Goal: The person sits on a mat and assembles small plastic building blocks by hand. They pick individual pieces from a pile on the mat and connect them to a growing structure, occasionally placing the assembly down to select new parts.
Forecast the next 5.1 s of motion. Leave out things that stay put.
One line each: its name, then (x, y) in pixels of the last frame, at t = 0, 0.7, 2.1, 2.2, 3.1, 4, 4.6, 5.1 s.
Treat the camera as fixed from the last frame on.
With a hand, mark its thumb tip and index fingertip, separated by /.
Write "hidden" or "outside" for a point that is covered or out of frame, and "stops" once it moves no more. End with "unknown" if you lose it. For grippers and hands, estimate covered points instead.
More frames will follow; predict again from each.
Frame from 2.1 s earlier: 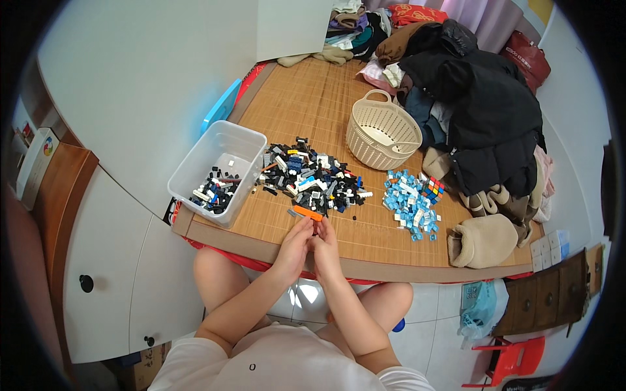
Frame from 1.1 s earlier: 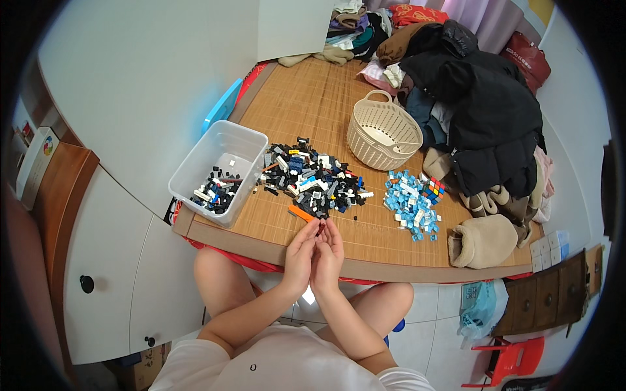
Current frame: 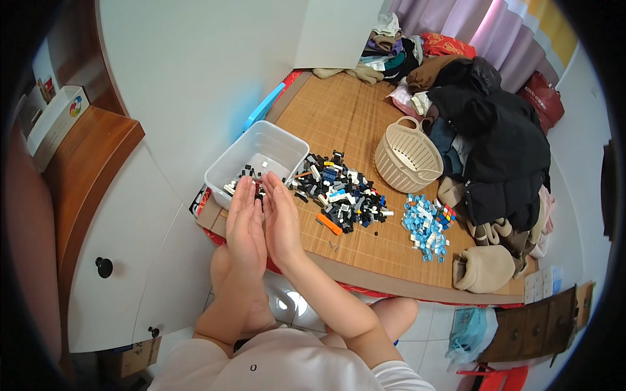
orange brick separator: (329, 224) (329, 224) (328, 219) (328, 223) (333, 232) (332, 233) (311, 207) (252, 187)
left hand: (249, 203)/(247, 181) (296, 224)/(298, 203) (323, 229)/(322, 218) (325, 234)/(325, 222) (333, 241)/(332, 228) (332, 244)/(333, 231) (309, 229)/(310, 205) (249, 206)/(248, 183)
right hand: (280, 189)/(270, 174) (317, 219)/(311, 203) (327, 240)/(334, 225) (329, 242)/(335, 227) (334, 246)/(343, 231) (335, 249)/(341, 230) (318, 229)/(322, 205) (263, 207)/(260, 182)

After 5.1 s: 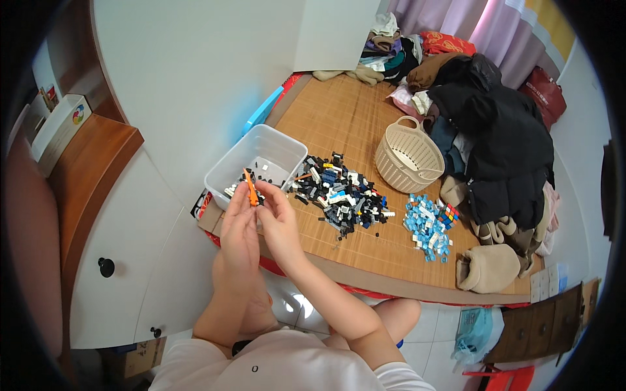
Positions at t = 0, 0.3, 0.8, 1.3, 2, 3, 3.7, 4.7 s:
orange brick separator: (251, 190) (250, 189) (254, 202) stops
left hand: (247, 209)/(246, 186) (245, 211)/(245, 186) (299, 230)/(296, 205) (315, 225)/(311, 208) (324, 239)/(329, 223) (330, 252)/(330, 239) (338, 253)/(337, 237) (340, 252)/(338, 236)
right hand: (261, 209)/(258, 185) (262, 208)/(259, 185) (307, 235)/(309, 213) (347, 247)/(360, 232) (340, 250)/(347, 230) (330, 258)/(339, 241) (337, 254)/(344, 239) (340, 256)/(347, 239)

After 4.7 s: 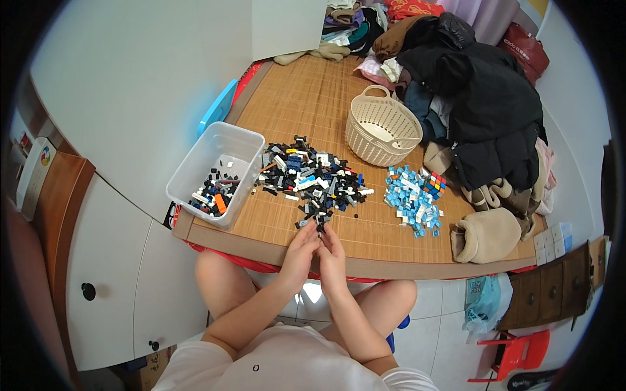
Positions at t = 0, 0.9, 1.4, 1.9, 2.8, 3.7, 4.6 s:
bunch of black and grey bricks: (321, 228) (303, 216) (234, 188) (215, 191) hidden hidden hidden
left hand: (316, 241)/(314, 223) (292, 235)/(296, 216) (222, 208)/(230, 184) (197, 205)/(202, 182) (293, 227)/(292, 216) (304, 226)/(305, 216) (309, 225)/(311, 216)
right hand: (318, 245)/(324, 225) (301, 239)/(307, 213) (235, 210)/(242, 180) (217, 208)/(229, 175) (325, 245)/(337, 226) (309, 233)/(320, 214) (312, 232)/(317, 215)

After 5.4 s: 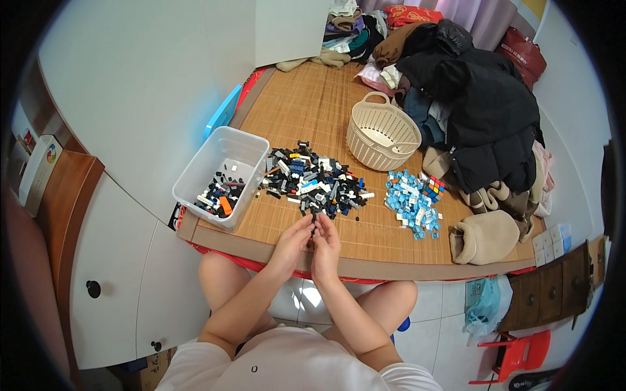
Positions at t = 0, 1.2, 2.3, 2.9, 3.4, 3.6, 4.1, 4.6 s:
bunch of black and grey bricks: (314, 222) (215, 189) hidden hidden hidden hidden hidden hidden
heap of mixed bricks: hidden hidden (320, 205) (320, 205) (313, 205) (311, 206) (313, 222) (310, 220)
left hand: (310, 228)/(311, 217) (215, 216)/(213, 191) (303, 257)/(311, 248) (286, 213)/(276, 191) (294, 197)/(283, 181) (301, 206)/(293, 188) (288, 226)/(292, 210) (298, 252)/(293, 235)
right hand: (316, 232)/(321, 214) (224, 208)/(221, 182) (322, 255)/(319, 245) (347, 227)/(368, 207) (326, 209)/(346, 193) (317, 214)/(334, 196) (336, 237)/(336, 219) (317, 259)/(331, 238)

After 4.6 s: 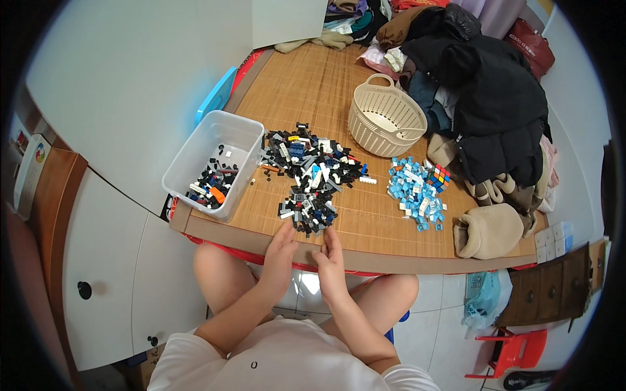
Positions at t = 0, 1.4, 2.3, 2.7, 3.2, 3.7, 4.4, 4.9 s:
few black bricks: hidden (313, 228) (234, 182) (210, 180) hidden hidden hidden hidden
left hand: (295, 243)/(290, 225) (303, 236)/(306, 219) (219, 202)/(222, 173) (198, 198)/(198, 171) (213, 204)/(217, 175) (293, 248)/(291, 227) (305, 243)/(302, 227) (304, 237)/(304, 224)
right hand: (315, 250)/(330, 227) (311, 247)/(317, 223) (236, 206)/(241, 172) (214, 201)/(220, 168) (221, 208)/(229, 177) (311, 256)/(322, 230) (307, 247)/(318, 222) (309, 244)/(318, 223)

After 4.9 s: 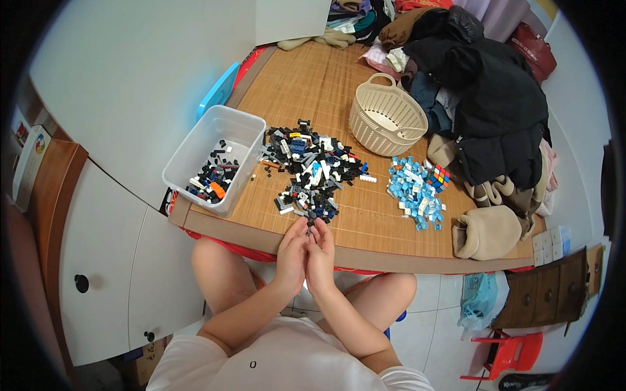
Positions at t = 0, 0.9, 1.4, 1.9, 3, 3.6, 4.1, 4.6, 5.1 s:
few small dark bricks: (310, 227) (305, 221) (228, 174) (211, 172) hidden hidden hidden hidden hidden
left hand: (303, 234)/(304, 221) (298, 234)/(301, 215) (216, 196)/(221, 166) (198, 192)/(201, 166) (292, 229)/(294, 215) (302, 221)/(305, 210) (308, 219)/(311, 207) (309, 221)/(312, 208) (309, 227)/(312, 208)
right hand: (309, 241)/(318, 221) (305, 241)/(309, 217) (236, 198)/(234, 169) (219, 193)/(220, 167) (330, 241)/(340, 221) (313, 235)/(323, 215) (313, 231)/(322, 213) stops

